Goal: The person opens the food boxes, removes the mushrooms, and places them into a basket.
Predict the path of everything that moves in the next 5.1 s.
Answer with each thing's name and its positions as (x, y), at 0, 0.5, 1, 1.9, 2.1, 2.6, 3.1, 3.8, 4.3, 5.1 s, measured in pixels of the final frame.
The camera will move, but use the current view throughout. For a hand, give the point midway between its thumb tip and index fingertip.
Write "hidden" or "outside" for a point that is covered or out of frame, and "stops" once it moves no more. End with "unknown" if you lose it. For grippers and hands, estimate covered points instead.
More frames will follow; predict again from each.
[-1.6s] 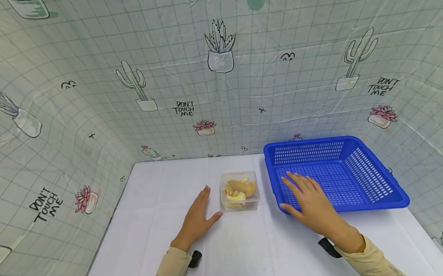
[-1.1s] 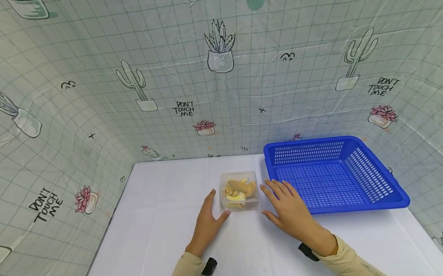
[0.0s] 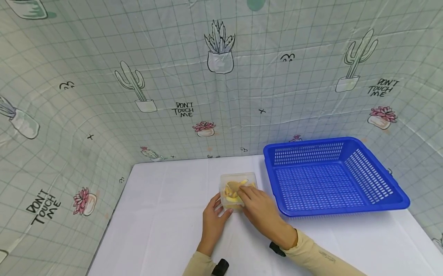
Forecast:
left hand: (229, 199) (228, 199) (228, 199) (229, 199) (229, 200) (229, 200) (227, 198) (222, 189) stops
right hand: (242, 198) (240, 198) (240, 198) (239, 195) (240, 196) (239, 197) (239, 192) (238, 178) (242, 164) (241, 156)

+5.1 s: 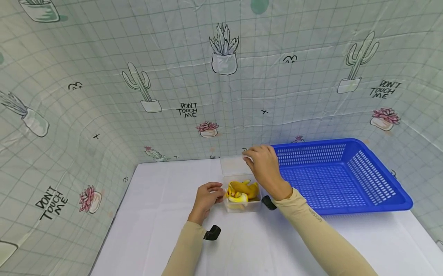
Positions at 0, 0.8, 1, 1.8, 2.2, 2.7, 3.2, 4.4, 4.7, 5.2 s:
large tan mushroom: (244, 189) (244, 189) (244, 189) (234, 185) (234, 185) (236, 186) (236, 185) (303, 167) (320, 163) (311, 164)
right hand: (244, 156) (244, 151) (244, 152) (235, 189) (236, 186) (236, 187) (236, 186) (300, 168) (316, 163) (312, 169)

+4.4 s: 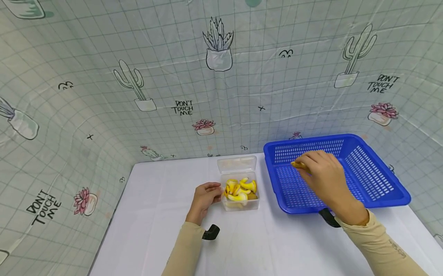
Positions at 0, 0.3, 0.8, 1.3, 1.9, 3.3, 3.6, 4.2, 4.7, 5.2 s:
large tan mushroom: (300, 165) (317, 160) (309, 162) stops
yellow chanterelle mushroom: (238, 197) (238, 197) (238, 197) (238, 197) (238, 197) (232, 195) (232, 195) (235, 192) (242, 187) (269, 176)
right hand: (298, 166) (314, 160) (310, 166) (273, 182) (243, 190) (230, 197) (230, 197) (232, 191) (241, 187) (268, 177)

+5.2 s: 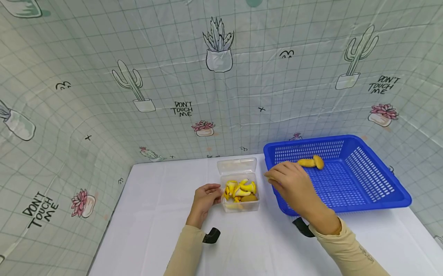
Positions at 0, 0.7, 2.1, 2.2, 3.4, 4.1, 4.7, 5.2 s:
yellow chanterelle mushroom: (270, 177) (313, 167) (320, 177) stops
right hand: (269, 178) (307, 167) (246, 187) (244, 187) (241, 187) (241, 188) (237, 192) (235, 193)

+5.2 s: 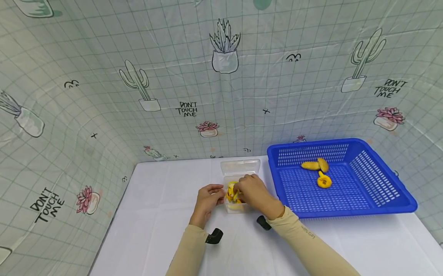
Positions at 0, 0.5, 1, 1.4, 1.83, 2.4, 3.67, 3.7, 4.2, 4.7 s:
yellow chanterelle mushroom: (238, 195) (239, 193) (247, 188) (264, 186) (287, 179) (311, 190) stops
right hand: (238, 194) (239, 191) (250, 188) (267, 187) (288, 181) (305, 171) (251, 189) (251, 189) (250, 190) (252, 187)

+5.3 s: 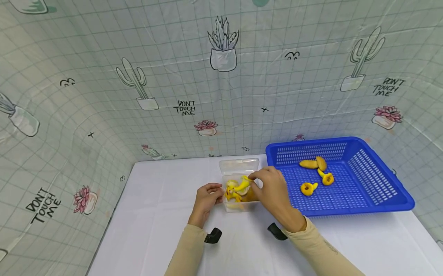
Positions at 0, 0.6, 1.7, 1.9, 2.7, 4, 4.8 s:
yellow chanterelle mushroom: (243, 184) (262, 182) (304, 170) (308, 173) hidden (295, 199) (295, 199)
right hand: (251, 179) (270, 177) (312, 166) (315, 162) (280, 179) (239, 189) (233, 191)

